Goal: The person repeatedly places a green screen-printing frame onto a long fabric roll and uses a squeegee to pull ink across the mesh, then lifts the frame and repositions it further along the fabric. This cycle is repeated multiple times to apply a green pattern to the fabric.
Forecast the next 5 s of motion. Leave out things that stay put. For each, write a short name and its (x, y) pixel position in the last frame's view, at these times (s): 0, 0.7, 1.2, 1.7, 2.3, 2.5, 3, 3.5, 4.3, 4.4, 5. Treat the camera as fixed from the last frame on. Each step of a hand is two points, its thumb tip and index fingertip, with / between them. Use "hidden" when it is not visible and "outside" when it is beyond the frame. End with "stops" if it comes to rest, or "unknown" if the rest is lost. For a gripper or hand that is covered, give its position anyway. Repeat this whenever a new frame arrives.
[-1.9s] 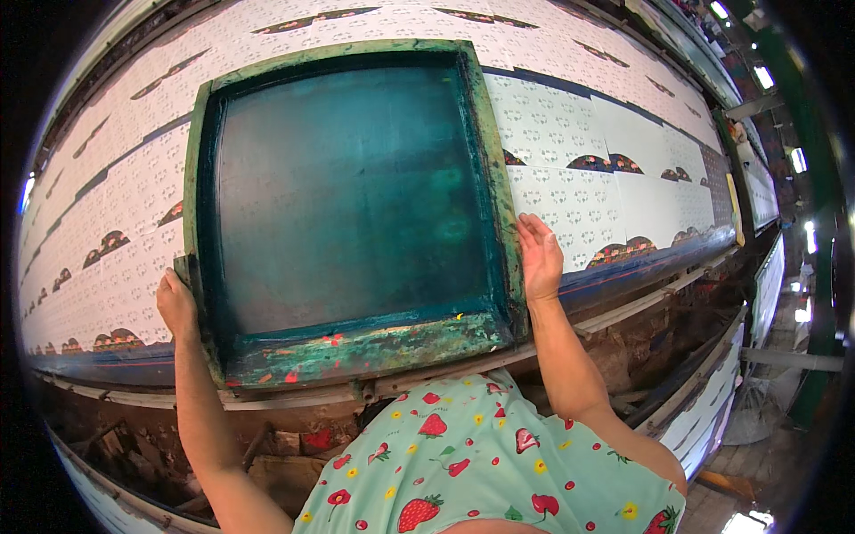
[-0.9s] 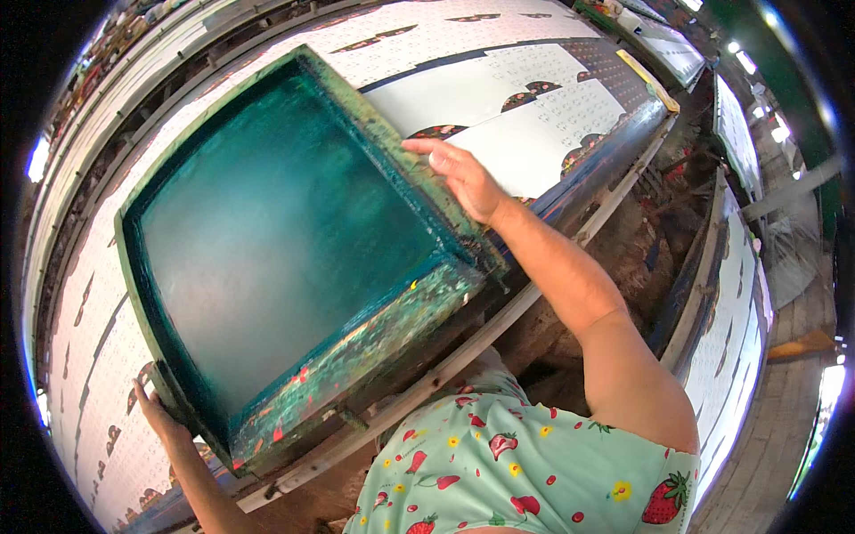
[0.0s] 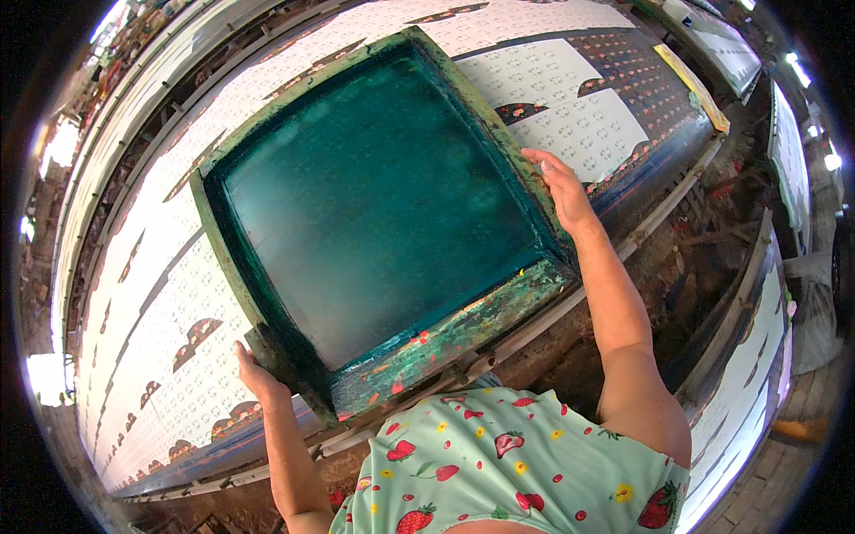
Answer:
green screen-printing frame: (374, 214) (389, 210) (400, 223) (396, 211) (394, 212) (402, 217) (397, 231) (394, 224) (397, 226) (399, 226) (401, 206)
paint-stained wooden squeegee: (452, 334) (452, 334) (470, 325) (461, 307) (445, 295) (426, 260) (353, 147) (330, 115) (362, 155) (377, 179) (455, 301)
left hand: (234, 343)/(259, 342) (251, 335)/(272, 326) (263, 327)/(287, 320) (275, 313)/(291, 319) (274, 316)/(287, 316) (278, 318)/(288, 318) (275, 336)/(284, 338) (275, 344)/(282, 346) (273, 332)/(281, 338) (273, 328)/(281, 333) (271, 308)/(279, 313)
right hand: (543, 161)/(523, 153) (545, 171)/(534, 150) (487, 336)/(471, 325) (470, 314)/(448, 312) (452, 302)/(425, 298) (429, 264)/(401, 263) (353, 150)/(333, 150) (337, 115)/(315, 116) (362, 158)/(348, 158) (376, 181)/(362, 180) (457, 309)/(438, 308)

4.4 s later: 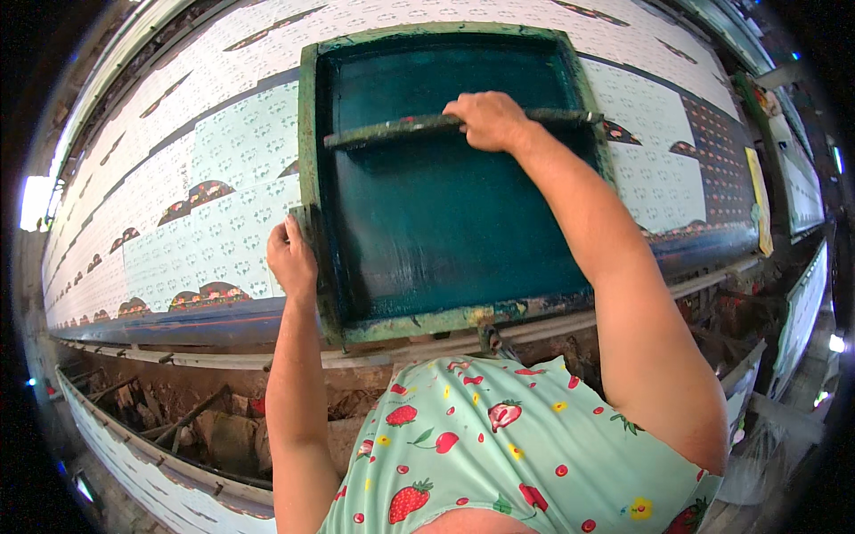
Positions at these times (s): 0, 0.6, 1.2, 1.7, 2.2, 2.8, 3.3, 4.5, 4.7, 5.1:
green screen-printing frame: (457, 176) (466, 160) (461, 154) (436, 154) (436, 154) (436, 154) (436, 154) (458, 160) (448, 138) (538, 132)
paint-stained wooden squeegee: (464, 123) (484, 272) (497, 289) stops
left hand: (290, 217)/(293, 226) (297, 196)/(300, 206) (284, 193)/(285, 198) (220, 255)/(215, 257) (237, 294)/(228, 292) (271, 295)/(258, 293) (262, 261)/(248, 260) (272, 212)/(284, 229) (254, 202)/(274, 225) (309, 160)/(347, 174)
right hand: (465, 124)/(451, 117) (484, 280)/(467, 271) (539, 276)/(545, 260) (674, 237)/(674, 226) (674, 231)/(669, 224) (669, 243)/(660, 227) (664, 255)/(661, 235) (593, 243)/(611, 210) (611, 233)/(626, 199) (686, 209)/(694, 183)

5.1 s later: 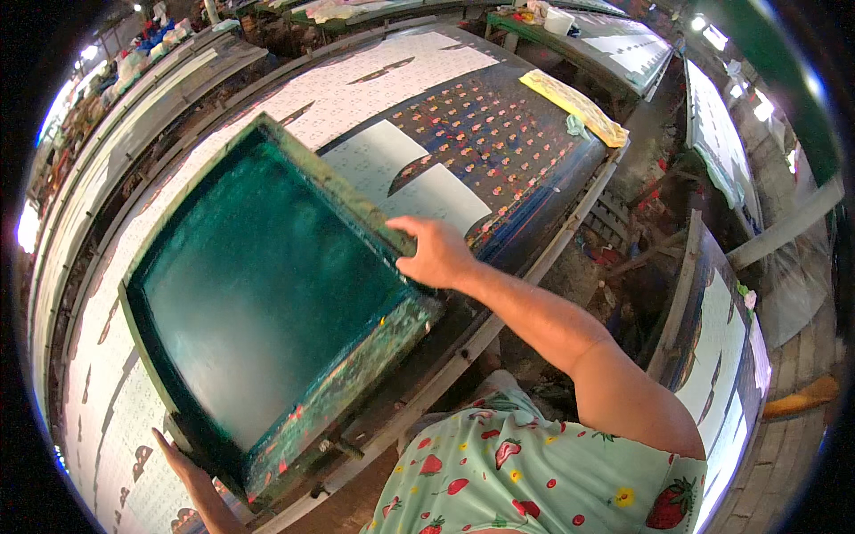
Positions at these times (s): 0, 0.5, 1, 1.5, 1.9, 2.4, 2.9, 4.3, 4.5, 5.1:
green screen-printing frame: (267, 300) (383, 202) (436, 178) (449, 174) (445, 180) (451, 167) (457, 174) stops
paint-stained wooden squeegee: (347, 390) (347, 390) (347, 390) (347, 390) (347, 390) (532, 212) (542, 214) (417, 119) (409, 109) (398, 106)
left hand: (153, 428)/(181, 420) (244, 325)/(266, 322) (345, 267)/(360, 274) (375, 253)/(392, 263) (385, 245)/(400, 274) (391, 232)/(398, 257) (390, 228)/(389, 248) (383, 261)/(392, 278) (383, 261)/(386, 278) (388, 249)/(395, 268)
right hand: (400, 258)/(390, 223) (516, 170)/(508, 146) (552, 164)/(548, 141) (562, 160)/(556, 138) (567, 192)/(555, 180) (545, 204)/(528, 204) (550, 208)/(532, 208) (418, 121)/(404, 121) (414, 108)/(398, 110) (402, 107)/(384, 111)

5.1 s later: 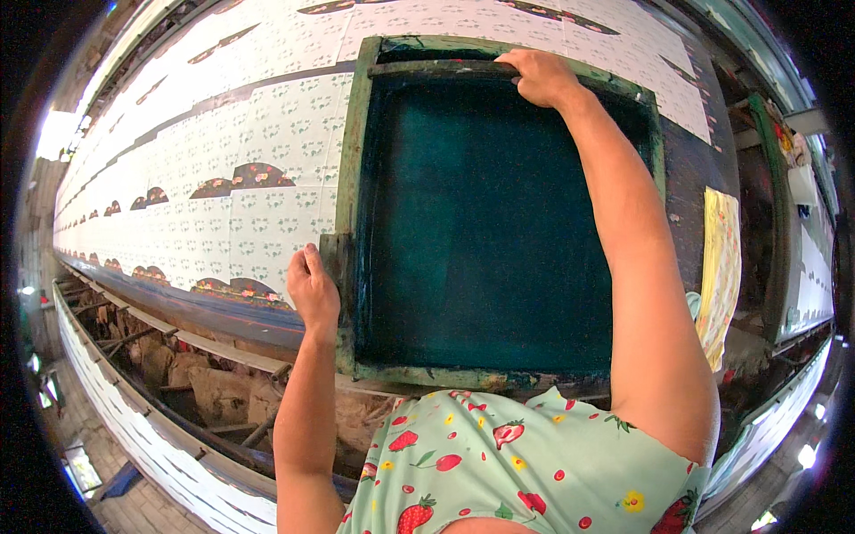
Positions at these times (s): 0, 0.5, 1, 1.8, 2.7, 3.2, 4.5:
green screen-printing frame: (505, 211) (501, 226) (498, 230) (520, 223) (527, 219) (526, 222) (201, 451)
paint-stained wooden squeegee: (510, 71) (508, 213) (489, 352) (505, 371) stops
left hand: (306, 244)/(316, 257) (314, 232)/(324, 242) (322, 219)/(336, 231) (314, 214)/(324, 230) (311, 228)/(316, 243) (290, 206)/(320, 220) (201, 492)/(210, 472)
right hand: (522, 75)/(496, 61) (523, 215)/(500, 203) (509, 355)/(488, 339) (625, 318)/(638, 296) (695, 324)/(675, 288) (750, 340)/(734, 290) (458, 46)/(232, 83)

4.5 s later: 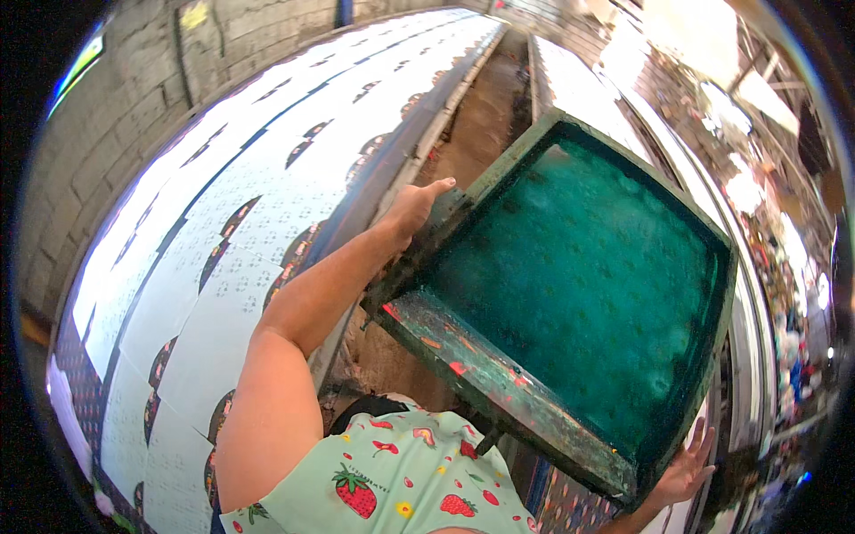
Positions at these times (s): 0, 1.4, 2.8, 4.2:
green screen-printing frame: (574, 296) (253, 249) (168, 380) (191, 378)
paint-stained wooden squeegee: (508, 387) (508, 387) (508, 387) (283, 412)
left hand: (449, 181)/(451, 206) (146, 359)/(161, 363) (151, 509)/(157, 501) (165, 467)/(183, 483)
right hand: (714, 468)/(712, 424) (432, 94)/(392, 99) (250, 253)/(238, 263) (275, 394)/(249, 404)

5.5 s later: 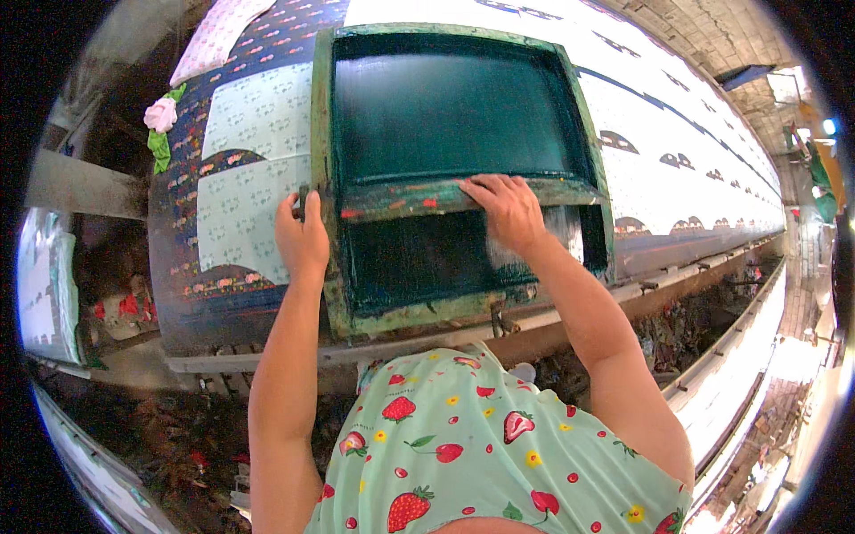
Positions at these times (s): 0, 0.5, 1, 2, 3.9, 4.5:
green screen-printing frame: (461, 167) (457, 173) (452, 169) (464, 169) (702, 485) (702, 485)
paint-stained wooden squeegee: (468, 195) (454, 66) (449, 47) (483, 221) outside hidden
left hand: (312, 194)/(296, 197) (294, 213)/(276, 216) (292, 222)/(273, 222) (289, 190)/(275, 193) unknown
right hand: (491, 206)/(465, 181) (461, 72)/(442, 58) (457, 49)/(440, 36) (493, 226)/(483, 216) (751, 490)/(759, 485) unknown

